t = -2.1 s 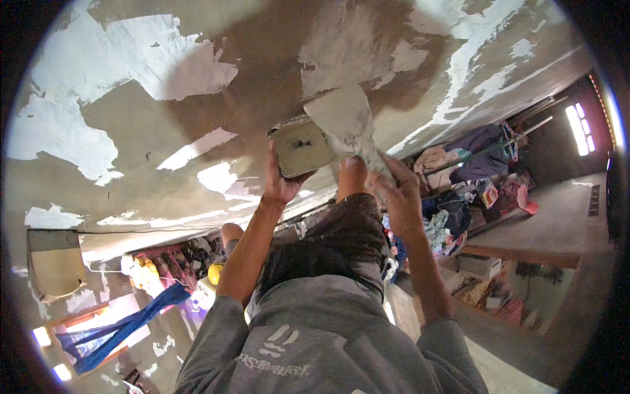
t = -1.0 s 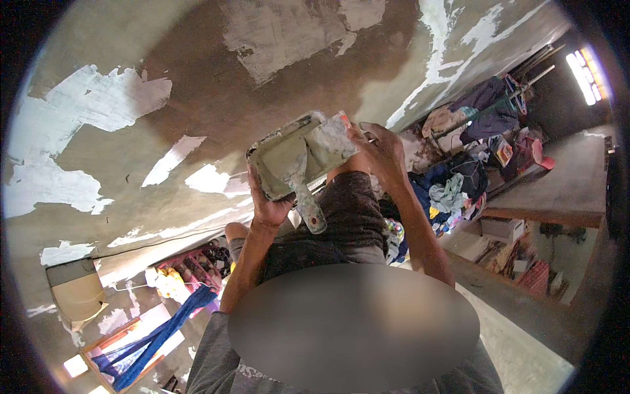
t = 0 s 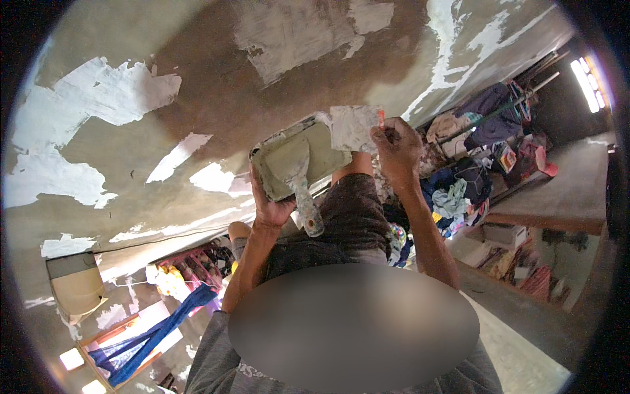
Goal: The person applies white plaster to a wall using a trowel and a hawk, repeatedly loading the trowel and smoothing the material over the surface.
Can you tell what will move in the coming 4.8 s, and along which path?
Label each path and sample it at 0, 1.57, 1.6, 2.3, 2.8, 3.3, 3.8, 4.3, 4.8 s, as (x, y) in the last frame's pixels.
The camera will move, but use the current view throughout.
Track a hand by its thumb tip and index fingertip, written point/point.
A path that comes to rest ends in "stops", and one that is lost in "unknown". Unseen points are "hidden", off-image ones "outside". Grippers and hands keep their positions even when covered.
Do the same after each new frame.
rectangular plaster tray: (298, 158) (269, 164) (269, 164) (263, 166) (247, 184) (248, 183) (251, 180) (247, 182) (240, 186)
putty knife with green handle: (299, 185) (275, 193) (276, 193) (268, 195) (252, 209) (254, 207) (256, 205) (252, 207) (245, 212)
flat scraper with orange grip: (356, 129) (322, 140) (322, 140) (350, 127) (317, 98) (311, 74) (329, 76) (350, 66) (342, 57)
left hand: (251, 166)/(280, 149) (223, 185)/(250, 160) (224, 184)/(251, 160) (221, 194)/(239, 169) (210, 208)/(230, 186) (211, 208)/(229, 186) (212, 205)/(232, 182) (210, 207)/(228, 185) (204, 212)/(223, 189)
right hand: (374, 131)/(381, 129) (344, 166)/(338, 153) (345, 166)/(338, 152) (364, 141)/(370, 135) (324, 103)/(327, 105) (317, 71)/(321, 78) (338, 83)/(341, 87) (351, 84)/(354, 78) (335, 80)/(343, 60)

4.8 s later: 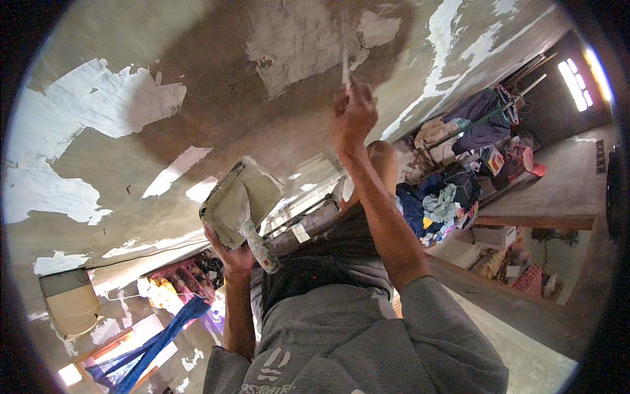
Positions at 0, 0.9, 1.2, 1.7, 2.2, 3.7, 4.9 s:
flat scraper with orange grip: (346, 71) (372, 75) (359, 75) (369, 64) (297, 92) (335, 42) (334, 26)
right hand: (339, 93)/(348, 74) (372, 88)/(376, 93) (358, 89)/(362, 93) (369, 79)/(372, 80) (298, 114)/(301, 96) (329, 66)/(336, 51) (329, 57)/(335, 42)

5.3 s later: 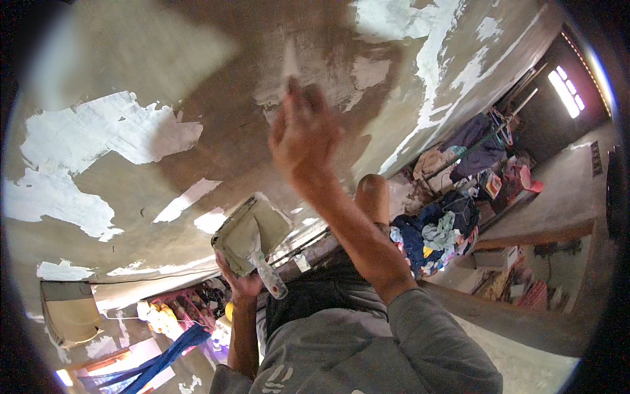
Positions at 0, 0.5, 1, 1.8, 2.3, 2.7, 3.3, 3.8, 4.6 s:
rectangular plaster tray: (251, 232) (252, 233) (252, 234) (241, 241) (241, 241) (243, 240) (241, 242) (265, 229) (327, 198)
putty knife with green handle: (257, 257) (258, 257) (256, 258) (248, 267) (247, 265) (250, 266) (246, 267) (268, 255) (324, 227)
flat scraper with orange grip: (290, 63) (330, 39) (350, 69) (287, 125) (283, 124) (300, 142) (284, 151) (324, 175) (375, 193)
left hand: (215, 257)/(233, 234) (217, 254)/(234, 234) (219, 258)/(233, 237) (208, 266)/(224, 243) (218, 268)/(223, 243) (209, 265)/(226, 242) (218, 264)/(217, 244) (225, 248)/(244, 227) (280, 201)/(309, 189)
right hand: (286, 103)/(291, 80) (323, 72)/(330, 53) (341, 95)/(346, 98) (284, 153)/(285, 132) (279, 157)/(282, 132) (300, 162)/(302, 155) (287, 176)/(289, 157) (334, 188)/(333, 190) (380, 209)/(383, 196)

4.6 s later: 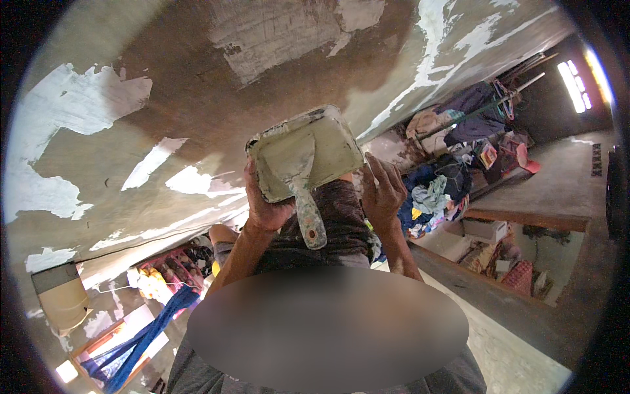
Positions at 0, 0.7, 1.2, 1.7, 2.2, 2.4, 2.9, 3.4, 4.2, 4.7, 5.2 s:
rectangular plaster tray: (303, 154) (305, 154) (304, 155) (309, 161) (314, 164) (313, 165) stops
putty knife with green handle: (299, 187) (301, 185) (304, 186) (314, 192) stops
flat scraper with orange grip: (360, 150) (394, 157) (396, 160) (377, 152) (372, 140) (363, 147) (361, 154) (362, 151) (362, 154) stops
left hand: (247, 157)/(284, 143) (249, 159)/(285, 145) (249, 162)/(284, 150) (258, 166)/(290, 157) (265, 166)/(291, 156) stops
right hand: (366, 170)/(369, 154) (407, 176)/(407, 173) (403, 181)/(402, 187) (378, 172)/(383, 169) (379, 159)/(383, 151) (375, 163)/(378, 154) (368, 172)/(370, 153) (370, 169)/(374, 155) (372, 165)/(372, 147) (371, 165)/(375, 159) (372, 164)/(381, 167)

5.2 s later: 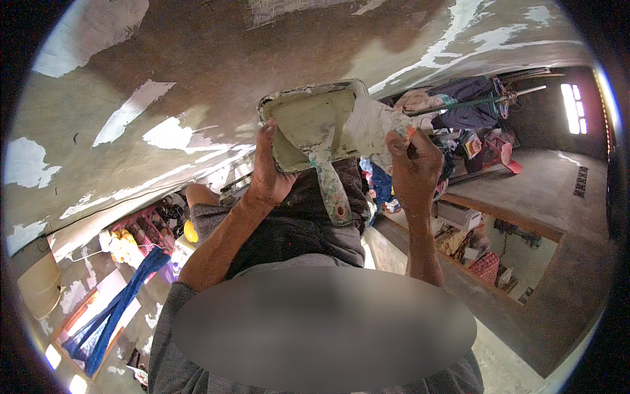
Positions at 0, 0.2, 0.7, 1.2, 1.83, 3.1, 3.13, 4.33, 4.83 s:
rectangular plaster tray: (315, 125) (315, 126) (326, 131) (319, 131) (317, 129) (347, 112) (348, 111) (378, 142) (374, 139)
putty knife with green handle: (321, 159) (318, 159) (321, 162) (320, 158) (321, 157) (351, 165) (353, 167) (381, 174) (375, 166)
flat scraper with orange grip: (380, 128) (387, 123) (383, 133) (378, 129) (381, 122) (421, 125) (423, 126) (430, 172) (422, 167)
left hand: (269, 120)/(298, 113) (268, 119)/(298, 112) (281, 117)/(310, 117) (284, 118)/(306, 121) (282, 120)/(301, 119) (302, 79)/(330, 81) (303, 79)/(327, 78) (372, 103)/(358, 115) (331, 86)/(324, 119)
right hand: (390, 136)/(396, 140) (398, 134)/(402, 135) (391, 147)/(395, 134) (387, 145)/(391, 134) (391, 135)/(398, 144) (431, 141)/(428, 150) (433, 141)/(430, 149) (436, 183)/(428, 185) (433, 174)/(430, 173)

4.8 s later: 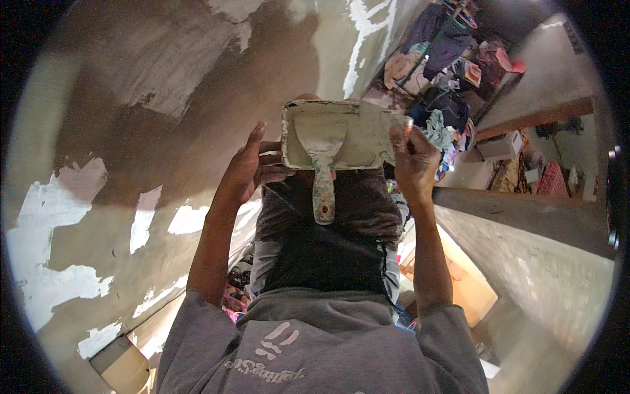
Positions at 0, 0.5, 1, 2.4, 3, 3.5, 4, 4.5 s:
putty knife with green handle: (323, 163) (313, 165) (315, 177) (350, 167) (334, 189) (328, 191) (331, 188) (343, 169)
flat scraper with orange grip: (382, 131) (380, 132) (340, 148) (270, 134) (286, 140) (281, 139) (290, 155) (299, 165)
left hand: (256, 121)/(281, 146) (213, 122)/(241, 156) (327, 191)/(318, 203) (255, 144)/(253, 153) (270, 147)/(272, 156) (269, 148)/(268, 159) (283, 158)/(281, 165) (282, 165)/(281, 175)
right hand: (395, 131)/(396, 131) (400, 134)/(397, 144) (363, 166)/(358, 165) (372, 207)/(369, 178) (358, 231)/(356, 201) (351, 232)/(348, 202) (350, 229)/(349, 201) (363, 207)/(359, 182)

